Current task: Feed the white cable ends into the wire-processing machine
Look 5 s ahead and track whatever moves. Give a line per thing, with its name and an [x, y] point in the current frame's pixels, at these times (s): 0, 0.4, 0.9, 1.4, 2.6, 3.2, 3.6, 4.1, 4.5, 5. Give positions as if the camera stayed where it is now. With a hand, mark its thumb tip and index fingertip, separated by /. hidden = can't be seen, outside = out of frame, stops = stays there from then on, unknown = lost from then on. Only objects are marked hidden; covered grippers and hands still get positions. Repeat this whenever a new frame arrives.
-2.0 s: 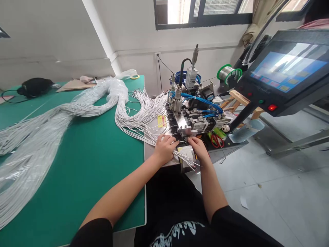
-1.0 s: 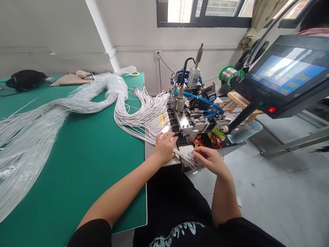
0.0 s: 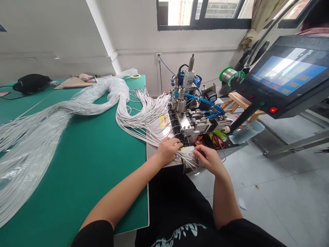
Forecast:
single white cable: [188, 151] [188, 148] [189, 148] [188, 148] [188, 144] [186, 140] [186, 140] [187, 140] [186, 141] [179, 134]
left hand: [173, 149]/[182, 145] [174, 149]/[184, 145] [175, 151]/[185, 145] [175, 151]/[185, 146] [180, 145]/[181, 145] [174, 148]/[183, 141] [175, 149]/[184, 142] [176, 148]/[187, 141] [176, 148]/[185, 141] [175, 148]/[181, 138]
right hand: [194, 151]/[195, 154] [195, 147]/[196, 152] [194, 148]/[195, 152] [193, 147]/[194, 151] [195, 141]/[196, 147] [192, 137]/[192, 142] [190, 139]/[193, 144] [190, 140]/[193, 145] [190, 140]/[193, 145] [196, 141]/[197, 147]

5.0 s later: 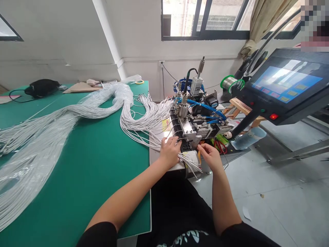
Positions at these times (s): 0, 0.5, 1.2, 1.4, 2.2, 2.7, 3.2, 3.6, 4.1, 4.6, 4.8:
left hand: [177, 152]/[183, 143] [177, 153]/[185, 147] [179, 153]/[184, 148] [179, 153]/[185, 148] [179, 151]/[186, 145] [181, 150]/[187, 145] [184, 150]/[184, 151] [179, 151]/[182, 151] [177, 153]/[185, 146] stops
right hand: [198, 146]/[199, 152] [198, 148]/[199, 154] [195, 150]/[196, 155] [193, 150]/[195, 155] [192, 153]/[190, 153] [193, 151]/[191, 149] [198, 145]/[195, 144] [196, 145]/[192, 145] [193, 145]/[194, 148] stops

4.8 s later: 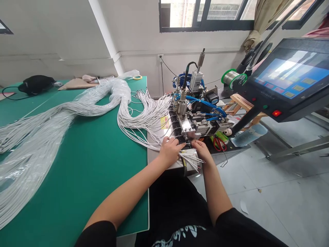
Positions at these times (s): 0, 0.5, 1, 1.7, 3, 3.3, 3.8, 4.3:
right hand: [191, 142]/[194, 147] [196, 142]/[197, 148] [193, 149]/[193, 151] [189, 154]/[187, 154] stops

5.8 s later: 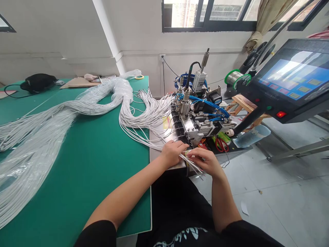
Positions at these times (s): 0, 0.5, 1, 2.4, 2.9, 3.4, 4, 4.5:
single white cable: hidden [188, 148] [188, 147] [191, 144] [191, 143] [182, 139] hidden hidden
right hand: [190, 158]/[186, 156] [191, 149]/[190, 151] [194, 145]/[193, 146] [194, 142]/[196, 147] [194, 142]/[196, 148] [206, 155]/[204, 159] [200, 163]/[202, 167] [200, 144]/[199, 145]

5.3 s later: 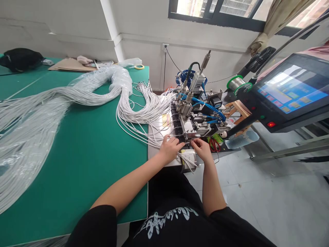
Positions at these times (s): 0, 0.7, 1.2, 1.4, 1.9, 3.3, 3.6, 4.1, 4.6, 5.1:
single white cable: [187, 143] [188, 143] [185, 143] [180, 136] hidden hidden hidden hidden hidden hidden
left hand: [175, 147]/[184, 144] [176, 148]/[188, 144] [176, 149]/[182, 143] [176, 148]/[181, 139] [177, 146]/[182, 143] [183, 147]/[184, 147] [183, 147]/[184, 147] [181, 148]/[184, 147] [180, 148]/[184, 147] [177, 148]/[184, 146]
right hand: [191, 142]/[191, 145] [190, 142]/[193, 147] [192, 143]/[193, 148] [195, 143]/[194, 147] [189, 157]/[189, 159] [194, 143]/[193, 143] [194, 142]/[193, 143] [194, 142]/[193, 143] [194, 142]/[192, 143] [194, 141]/[191, 140]

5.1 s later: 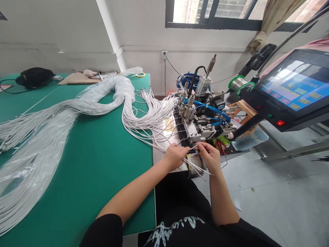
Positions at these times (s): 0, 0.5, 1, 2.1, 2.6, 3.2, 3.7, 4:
single white cable: [193, 148] [194, 147] [192, 148] [193, 147] [192, 147] [184, 140] hidden hidden
single white cable: hidden hidden hidden hidden hidden hidden [191, 160] [198, 154]
left hand: [182, 153]/[189, 150] [182, 152]/[192, 147] [182, 151]/[190, 148] [182, 152]/[193, 148] [181, 153]/[190, 148] [181, 153]/[187, 145] [183, 154]/[190, 151] [191, 158]/[196, 153]
right hand: [199, 145]/[196, 144] [197, 147]/[197, 147] [196, 145]/[196, 148] [196, 145]/[197, 149] [196, 146]/[197, 150] [197, 159]/[197, 160] [194, 167]/[197, 172] [203, 159]/[204, 158]

